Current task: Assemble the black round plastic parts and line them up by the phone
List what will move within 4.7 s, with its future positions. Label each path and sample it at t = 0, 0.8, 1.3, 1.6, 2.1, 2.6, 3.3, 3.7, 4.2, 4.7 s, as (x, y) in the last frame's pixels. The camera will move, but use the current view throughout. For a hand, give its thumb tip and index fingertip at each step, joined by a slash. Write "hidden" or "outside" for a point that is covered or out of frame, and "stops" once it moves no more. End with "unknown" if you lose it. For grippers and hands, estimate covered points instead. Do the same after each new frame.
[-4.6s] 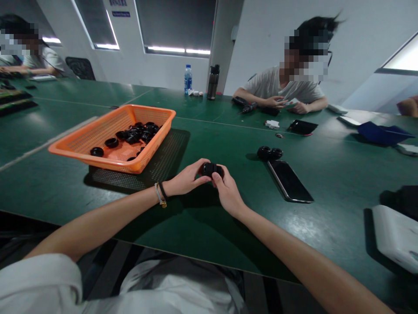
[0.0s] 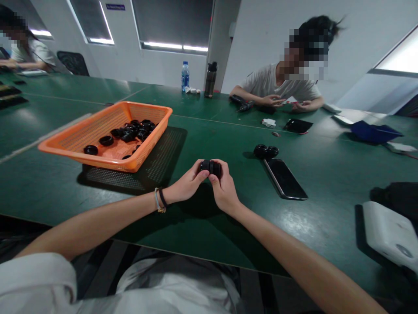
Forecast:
black round two-piece plastic assembly: (210, 167) (211, 167) (209, 164) (211, 172) (208, 175) (205, 175) (209, 175) (210, 175) (208, 176) (207, 177)
left hand: (211, 169)/(211, 169) (212, 173)/(210, 164) (209, 167)/(209, 165) (215, 175)/(213, 172) (203, 160)/(206, 180) (203, 163)/(205, 176) (201, 165)/(206, 175) (204, 164)/(206, 175) (206, 161)/(206, 180) (201, 165)/(204, 181)
right hand: (210, 173)/(210, 163) (213, 168)/(208, 167) (213, 168)/(210, 162) (220, 164)/(214, 168) (211, 168)/(208, 171) (213, 168)/(207, 168) (216, 167)/(212, 173) (215, 166)/(210, 174) (213, 172)/(209, 169) (214, 171)/(210, 174)

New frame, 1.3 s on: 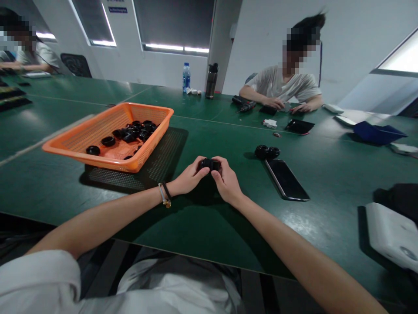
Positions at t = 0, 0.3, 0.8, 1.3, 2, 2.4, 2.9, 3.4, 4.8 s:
black round two-piece plastic assembly: (210, 165) (211, 172) (208, 176) (206, 175) (210, 175) (210, 175) (208, 177) (207, 178) (208, 164)
left hand: (209, 168)/(209, 165) (216, 176)/(214, 173) (204, 160)/(206, 181) (204, 163)/(205, 176) (201, 165)/(206, 175) (204, 165)/(207, 176) (206, 161)/(206, 180) (201, 166)/(205, 182) (209, 172)/(207, 156)
right hand: (213, 168)/(211, 163) (220, 164)/(215, 169) (211, 168)/(209, 171) (213, 169)/(207, 168) (216, 167)/(212, 174) (216, 166)/(211, 175) (214, 172)/(209, 169) (214, 172)/(210, 174) (211, 167)/(208, 156)

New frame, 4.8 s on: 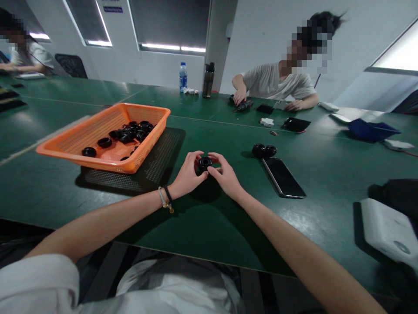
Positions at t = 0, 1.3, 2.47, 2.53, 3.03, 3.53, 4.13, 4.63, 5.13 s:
black round two-piece plastic assembly: (205, 164) (283, 153) (275, 152) stops
black round plastic part: hidden hidden hidden hidden hidden (147, 129) (175, 116) (209, 172) (208, 171)
left hand: (206, 172)/(204, 155) (208, 178)/(212, 169) (210, 189)/(215, 183) (210, 191)/(215, 185) unknown
right hand: (208, 167)/(206, 156) (278, 151)/(287, 149) (225, 166)/(219, 162) (219, 171)/(213, 170) (218, 171)/(213, 169) (219, 171)/(213, 169) (219, 170)/(213, 168) (223, 165)/(218, 166) (222, 166)/(217, 167)

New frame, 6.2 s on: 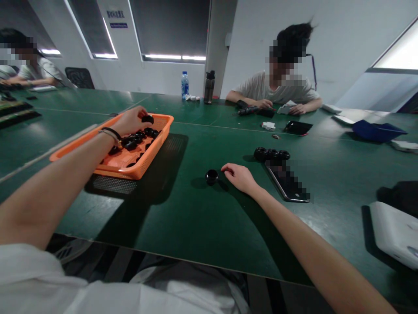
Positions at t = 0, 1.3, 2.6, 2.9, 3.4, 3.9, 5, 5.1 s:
black round plastic part: (212, 176) (223, 171) (217, 167) (215, 168) (215, 169) stops
black round plastic part: (148, 119) (200, 174) (205, 165) (206, 166) (208, 168) (207, 170) stops
left hand: (151, 123)/(148, 115) (205, 184)/(208, 166) (206, 172)/(211, 159) (209, 175)/(212, 161) (210, 177)/(213, 162) (210, 178)/(213, 166) stops
right hand: (226, 171)/(221, 173) (221, 175)/(218, 166) (222, 169)/(222, 165) (219, 172)/(219, 166) (218, 173)/(218, 167) (216, 174)/(215, 170) (214, 175)/(212, 169) (214, 178)/(211, 169)

